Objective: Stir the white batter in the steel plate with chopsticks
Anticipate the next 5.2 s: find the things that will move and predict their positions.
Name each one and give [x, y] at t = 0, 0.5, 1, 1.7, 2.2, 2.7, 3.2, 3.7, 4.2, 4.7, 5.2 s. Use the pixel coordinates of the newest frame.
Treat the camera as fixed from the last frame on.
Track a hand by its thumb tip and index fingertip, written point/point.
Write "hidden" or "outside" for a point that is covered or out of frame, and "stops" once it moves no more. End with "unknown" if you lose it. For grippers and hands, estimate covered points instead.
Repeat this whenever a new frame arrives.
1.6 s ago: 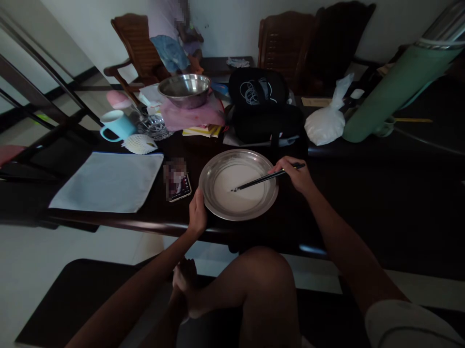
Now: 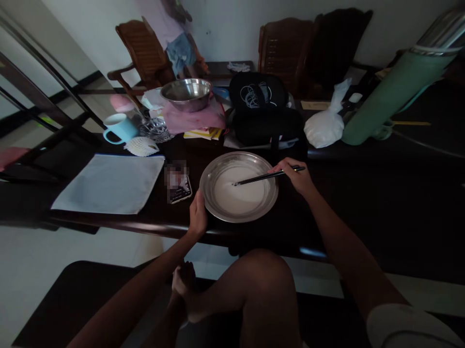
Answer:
pair of black chopsticks: [269, 176] [276, 176] [268, 179] [269, 181] [273, 174] [275, 180] [270, 177] [278, 178] [271, 179] [279, 176] [271, 182]
right hand: [279, 161]/[276, 173] [287, 157]/[282, 172] [280, 161]/[277, 174] [280, 161]/[278, 175] [284, 158]/[280, 171] [285, 158]/[281, 174] [281, 161]/[278, 173] [286, 158]/[282, 174] [281, 161]/[279, 174] [289, 156]/[284, 172] [281, 161]/[279, 175]

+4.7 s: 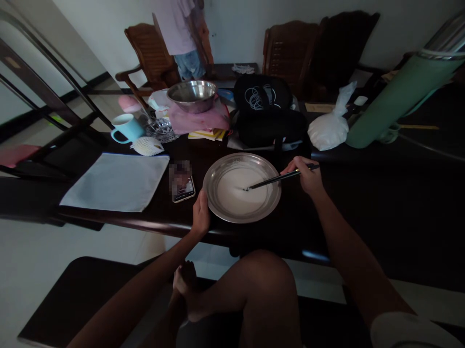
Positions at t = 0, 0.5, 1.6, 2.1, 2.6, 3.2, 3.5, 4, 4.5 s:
pair of black chopsticks: [282, 178] [274, 183] [271, 181] [280, 177] [279, 181] [280, 177] [276, 177] [281, 180] [272, 180]
right hand: [292, 158]/[287, 173] [284, 163]/[282, 177] [283, 165]/[280, 176] [290, 159]/[286, 173] [289, 160]/[285, 176] [289, 159]/[286, 173] [285, 162]/[282, 173] [291, 159]/[287, 175] [283, 164]/[280, 175]

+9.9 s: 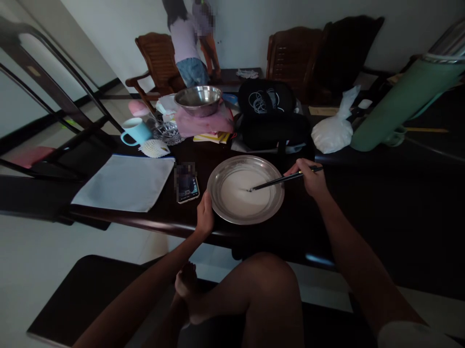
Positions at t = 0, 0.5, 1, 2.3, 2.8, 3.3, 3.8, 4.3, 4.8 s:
pair of black chopsticks: [285, 179] [277, 185] [276, 180] [283, 179] [287, 183] [280, 185] [275, 186] [271, 185] [273, 180]
right hand: [294, 159]/[291, 175] [288, 166]/[285, 179] [288, 166]/[285, 177] [293, 162]/[289, 176] [296, 161]/[292, 178] [290, 165]/[287, 179] [285, 168]/[283, 180] stops

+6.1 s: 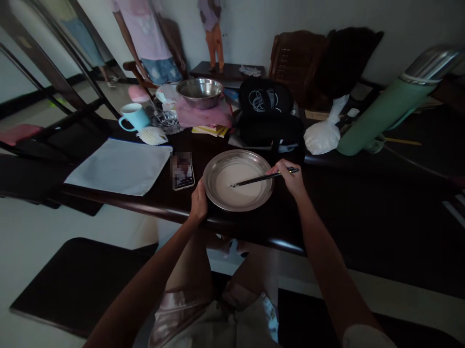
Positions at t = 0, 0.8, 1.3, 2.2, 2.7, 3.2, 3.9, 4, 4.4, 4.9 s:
left hand: [200, 181]/[209, 175] [202, 179]/[211, 175] [204, 165]/[214, 167] [209, 158]/[216, 159] [210, 159]/[215, 161] [210, 157]/[215, 162] [215, 157]/[221, 156] stops

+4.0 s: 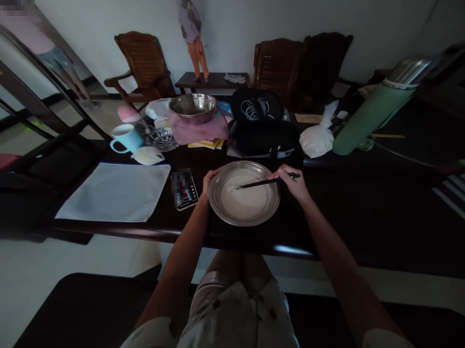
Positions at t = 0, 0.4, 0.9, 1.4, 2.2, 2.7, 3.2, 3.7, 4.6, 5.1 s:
pair of black chopsticks: [268, 182] [267, 183] [270, 183] [282, 184] [271, 183] [280, 184] [281, 188] [274, 191] [270, 189] [271, 184]
right hand: [280, 170]/[277, 181] [281, 168]/[278, 179] [284, 171]/[280, 181] [294, 167]/[288, 181] [285, 172]/[281, 182] [292, 169]/[286, 181] [293, 170]/[288, 184] [286, 173]/[282, 185] stops

